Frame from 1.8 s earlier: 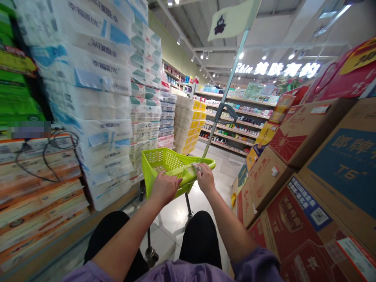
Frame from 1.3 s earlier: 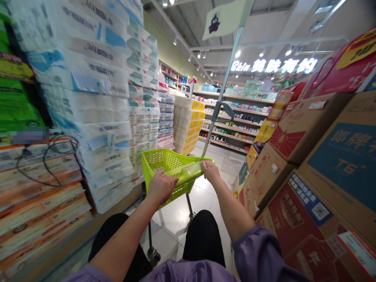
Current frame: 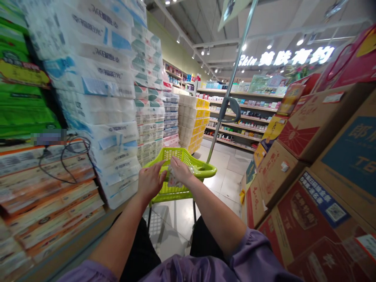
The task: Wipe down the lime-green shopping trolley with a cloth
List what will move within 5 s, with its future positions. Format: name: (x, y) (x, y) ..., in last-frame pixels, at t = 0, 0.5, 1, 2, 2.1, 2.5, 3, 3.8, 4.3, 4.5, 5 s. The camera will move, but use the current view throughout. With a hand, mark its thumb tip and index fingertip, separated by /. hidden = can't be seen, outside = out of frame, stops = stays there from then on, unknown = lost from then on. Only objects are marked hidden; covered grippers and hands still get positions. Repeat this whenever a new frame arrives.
left hand: (166, 171)/(165, 165) (167, 175)/(172, 170) (175, 175)/(174, 169) (176, 179)/(177, 171) (175, 181)/(178, 173) (164, 182)/(166, 174) (163, 177)/(163, 171) (164, 172)/(164, 169) (162, 170)/(160, 174) (146, 168)/(145, 174) (168, 175)/(168, 170)
right hand: (173, 161)/(171, 158) (187, 166)/(185, 165) (187, 178)/(185, 170) stops

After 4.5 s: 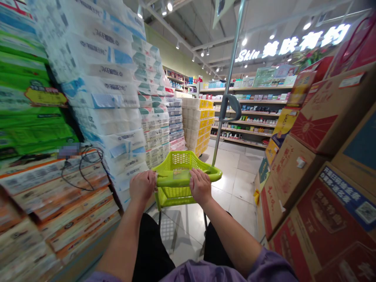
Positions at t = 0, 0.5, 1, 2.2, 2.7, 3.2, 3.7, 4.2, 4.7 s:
small whitish cloth: hidden hidden (154, 184) (155, 184) (151, 183) (148, 182) (144, 181) (164, 179) (185, 176)
left hand: (153, 173)/(153, 179) (174, 178)/(175, 173) (150, 177)/(155, 179) (152, 175)/(157, 179) (173, 177)/(174, 174) (169, 177)/(170, 174) (139, 172)/(146, 171) (150, 167)/(150, 162) (182, 170)/(184, 161)
right hand: (192, 179)/(189, 171) (192, 179)/(189, 172) (193, 178)/(190, 171) (195, 177)/(192, 170) (188, 180)/(186, 173) (189, 180)/(187, 173) (187, 179)/(185, 172) (184, 180)/(183, 173) (188, 180)/(185, 173)

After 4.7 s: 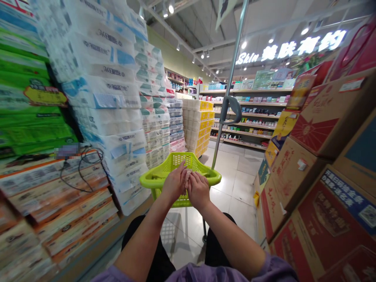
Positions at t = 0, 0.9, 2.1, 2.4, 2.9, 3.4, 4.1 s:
small whitish cloth: (187, 178) hidden hidden (190, 180) (196, 181) (199, 183) (206, 185)
left hand: (184, 171)/(186, 163) (172, 178)/(173, 169) (175, 180)/(175, 174) (177, 182)/(176, 174) stops
right hand: (190, 181)/(187, 174) (178, 173)/(180, 175) (183, 182)/(180, 177) (191, 176)/(189, 175) (198, 176)/(197, 175) (202, 177)/(201, 178) (208, 183)/(204, 177)

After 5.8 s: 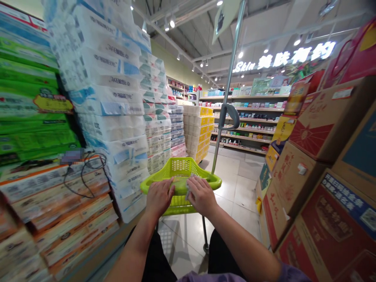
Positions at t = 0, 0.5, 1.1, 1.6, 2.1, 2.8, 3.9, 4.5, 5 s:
small whitish cloth: (189, 190) (202, 188) (194, 188) (190, 197) (186, 193) (187, 197) hidden hidden hidden
left hand: (173, 186)/(174, 179) (167, 184)/(168, 178) (181, 189)/(184, 193) (180, 188)/(182, 193) (177, 190)/(182, 181) (186, 203)/(188, 186) (174, 191)/(179, 189) (183, 194)/(185, 196) (182, 198)/(185, 195)
right hand: (192, 191)/(188, 182) (204, 185)/(204, 187) (200, 194)/(192, 188) (193, 200)/(186, 190) (186, 195)/(183, 194) (189, 202)/(184, 185) (188, 193)/(185, 192) (188, 204)/(185, 193) (188, 204)/(184, 195)

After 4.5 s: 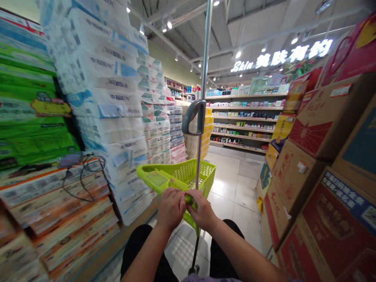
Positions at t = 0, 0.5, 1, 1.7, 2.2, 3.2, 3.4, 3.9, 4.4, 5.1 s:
lime-green shopping trolley: (182, 183) (182, 184) (183, 185) (182, 184) (182, 184) (191, 187) (192, 188) (197, 188) stops
small whitish cloth: hidden hidden hidden (186, 202) (183, 201) (178, 198) (179, 197) (194, 192) (190, 193) (200, 193)
left hand: (183, 196)/(185, 197) (182, 200)/(185, 196) (186, 202)/(187, 190) (173, 192)/(176, 179) (180, 193)/(185, 193) (163, 190)/(167, 197) (168, 191)/(170, 196) (177, 189)/(177, 195) stops
right hand: (188, 205)/(185, 194) (188, 206)/(184, 197) (188, 204)/(186, 189) (188, 207)/(182, 195) (194, 205)/(185, 192) (184, 213)/(174, 207) (186, 211)/(176, 206) (199, 201)/(194, 190) (195, 197)/(191, 186) (201, 196)/(196, 186)

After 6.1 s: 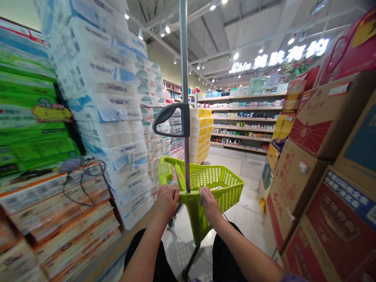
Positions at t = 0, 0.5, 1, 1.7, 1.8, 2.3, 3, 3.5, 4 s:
small whitish cloth: (202, 197) (197, 198) (200, 197) (205, 195) (206, 196) (195, 198) (188, 197) (189, 203) (190, 208)
right hand: (203, 198)/(198, 188) (201, 199)/(195, 189) (203, 199)/(197, 189) (210, 199)/(204, 189) (210, 199)/(205, 189) (198, 200)/(191, 192) (188, 209)/(181, 205) (188, 213)/(184, 210) (188, 217)/(187, 215)

